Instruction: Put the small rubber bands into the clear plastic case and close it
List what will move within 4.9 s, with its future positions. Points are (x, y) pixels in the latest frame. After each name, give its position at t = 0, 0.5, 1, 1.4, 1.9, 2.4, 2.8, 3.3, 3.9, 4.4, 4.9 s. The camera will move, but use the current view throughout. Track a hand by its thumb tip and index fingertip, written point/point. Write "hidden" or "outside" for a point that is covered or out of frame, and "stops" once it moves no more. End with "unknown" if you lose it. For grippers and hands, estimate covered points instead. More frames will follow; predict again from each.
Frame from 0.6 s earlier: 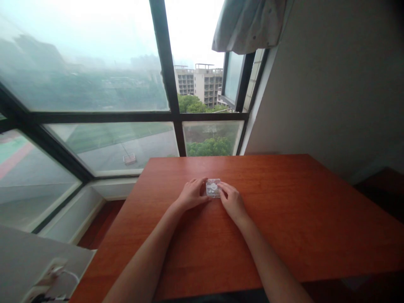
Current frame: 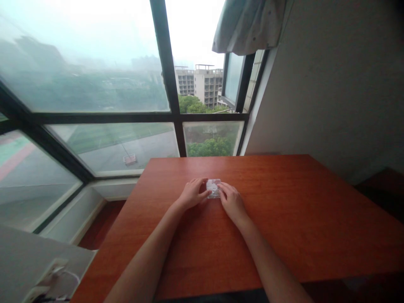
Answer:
clear plastic case: (213, 190) (215, 191) (246, 180) stops
clear plastic lid: (213, 187) (215, 187) (246, 177) stops
bunch of small rubber bands: (213, 190) (216, 191) (247, 181) stops
left hand: (210, 192)/(209, 181) (207, 189)/(207, 185) (206, 188)/(207, 188) (206, 189)/(207, 187) (212, 196)/(217, 194) (211, 195)/(214, 195) stops
right hand: (221, 191)/(216, 185) (215, 196)/(218, 184) (244, 180)/(249, 174) (233, 184)/(234, 176) (214, 197)/(207, 194) stops

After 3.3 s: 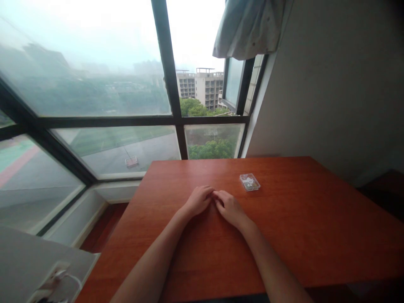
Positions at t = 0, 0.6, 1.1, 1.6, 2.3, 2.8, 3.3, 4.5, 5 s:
clear plastic case: (250, 183) (250, 183) (250, 183) (250, 183) (250, 183) (250, 183) (248, 183) (210, 191) (184, 184)
clear plastic lid: (250, 180) (250, 180) (250, 180) (250, 180) (250, 180) (250, 180) (248, 179) (223, 186) (222, 187)
bunch of small rubber bands: (250, 183) (250, 183) (250, 183) (250, 183) (250, 183) (250, 183) (248, 184) (207, 190) (181, 184)
left hand: (211, 196)/(215, 198) (211, 196)/(215, 198) (211, 196)/(215, 198) (212, 196)/(215, 198) (211, 196)/(214, 198) (210, 194)/(215, 192) (209, 192)/(211, 192) (212, 200)/(210, 179) (181, 191)/(188, 173)
right hand: (216, 199)/(210, 196) (216, 199)/(210, 196) (216, 200)/(210, 196) (217, 200)/(210, 196) (217, 200)/(211, 196) (232, 189)/(227, 185) (245, 186)/(248, 183) (223, 189)/(223, 179) (220, 191)/(222, 180)

